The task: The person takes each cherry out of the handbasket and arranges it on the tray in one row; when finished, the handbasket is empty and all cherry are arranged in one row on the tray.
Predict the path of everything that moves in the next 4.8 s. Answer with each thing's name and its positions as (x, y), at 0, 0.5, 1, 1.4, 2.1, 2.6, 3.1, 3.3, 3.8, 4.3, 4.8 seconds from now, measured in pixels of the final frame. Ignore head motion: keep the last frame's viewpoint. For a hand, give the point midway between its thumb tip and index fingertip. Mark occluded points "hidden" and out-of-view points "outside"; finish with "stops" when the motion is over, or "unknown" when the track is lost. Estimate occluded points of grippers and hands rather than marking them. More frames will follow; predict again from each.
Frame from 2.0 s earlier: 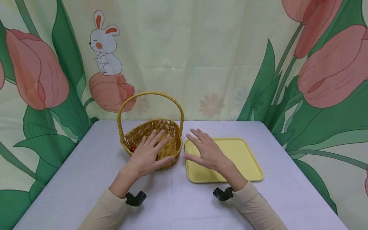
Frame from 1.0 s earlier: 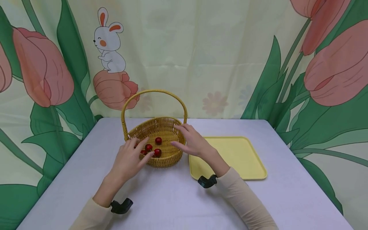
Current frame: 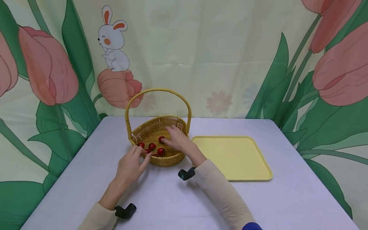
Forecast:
red cherry: (162, 139) (162, 139) (161, 143) (162, 143) (163, 136) (172, 133) (186, 128) (191, 125) (198, 130) (198, 138) (196, 140)
right hand: (164, 135) (162, 139) (161, 144) (162, 145) (162, 138) (171, 136) (185, 130) (191, 126) (198, 131) (199, 139) (199, 140)

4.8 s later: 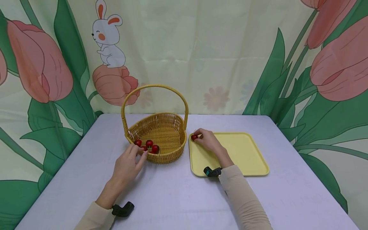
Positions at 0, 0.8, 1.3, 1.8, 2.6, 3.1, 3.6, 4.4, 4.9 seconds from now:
red cherry: (155, 149) (155, 149) (155, 149) (155, 149) (155, 149) (155, 149) (155, 148) (165, 136) (177, 133)
right hand: (196, 138) (198, 133) (191, 127) (174, 130) (157, 138) (153, 147) (155, 148) (166, 137) (178, 134)

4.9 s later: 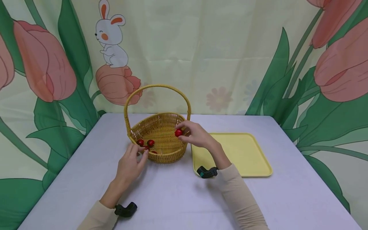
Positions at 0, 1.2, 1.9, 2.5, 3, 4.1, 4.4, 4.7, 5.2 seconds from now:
red cherry: (179, 133) (207, 118) (207, 128) (205, 134) stops
right hand: (180, 134) (207, 119) (207, 128) (205, 136) (205, 137) (203, 122) (196, 122) (185, 125) (169, 130)

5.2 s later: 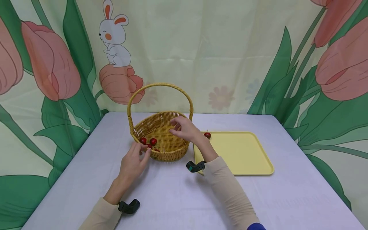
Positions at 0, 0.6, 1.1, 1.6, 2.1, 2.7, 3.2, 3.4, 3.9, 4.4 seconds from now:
red cherry: (153, 141) (153, 141) (153, 141) (157, 140) (158, 141) (160, 138) (166, 136) (170, 136) (185, 129) (203, 121)
right hand: (171, 128) (161, 134) (155, 139) (156, 144) (158, 144) (161, 141) (164, 139) (168, 138) (184, 132) (203, 123)

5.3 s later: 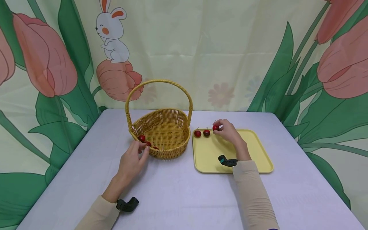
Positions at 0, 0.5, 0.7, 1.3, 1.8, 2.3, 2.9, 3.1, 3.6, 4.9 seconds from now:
right hand: (216, 129) (216, 133) (216, 133) (217, 128) (214, 122) (204, 120) (185, 122) (178, 125) (165, 131) (156, 150)

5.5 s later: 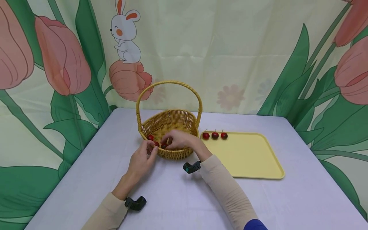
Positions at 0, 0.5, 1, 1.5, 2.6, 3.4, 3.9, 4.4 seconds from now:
red cherry: (164, 146) (173, 138) (186, 136) (195, 132) (229, 128) (232, 135) stops
right hand: (165, 148) (174, 140) (187, 138) (195, 135) (230, 129) (233, 135) (234, 134) (236, 127)

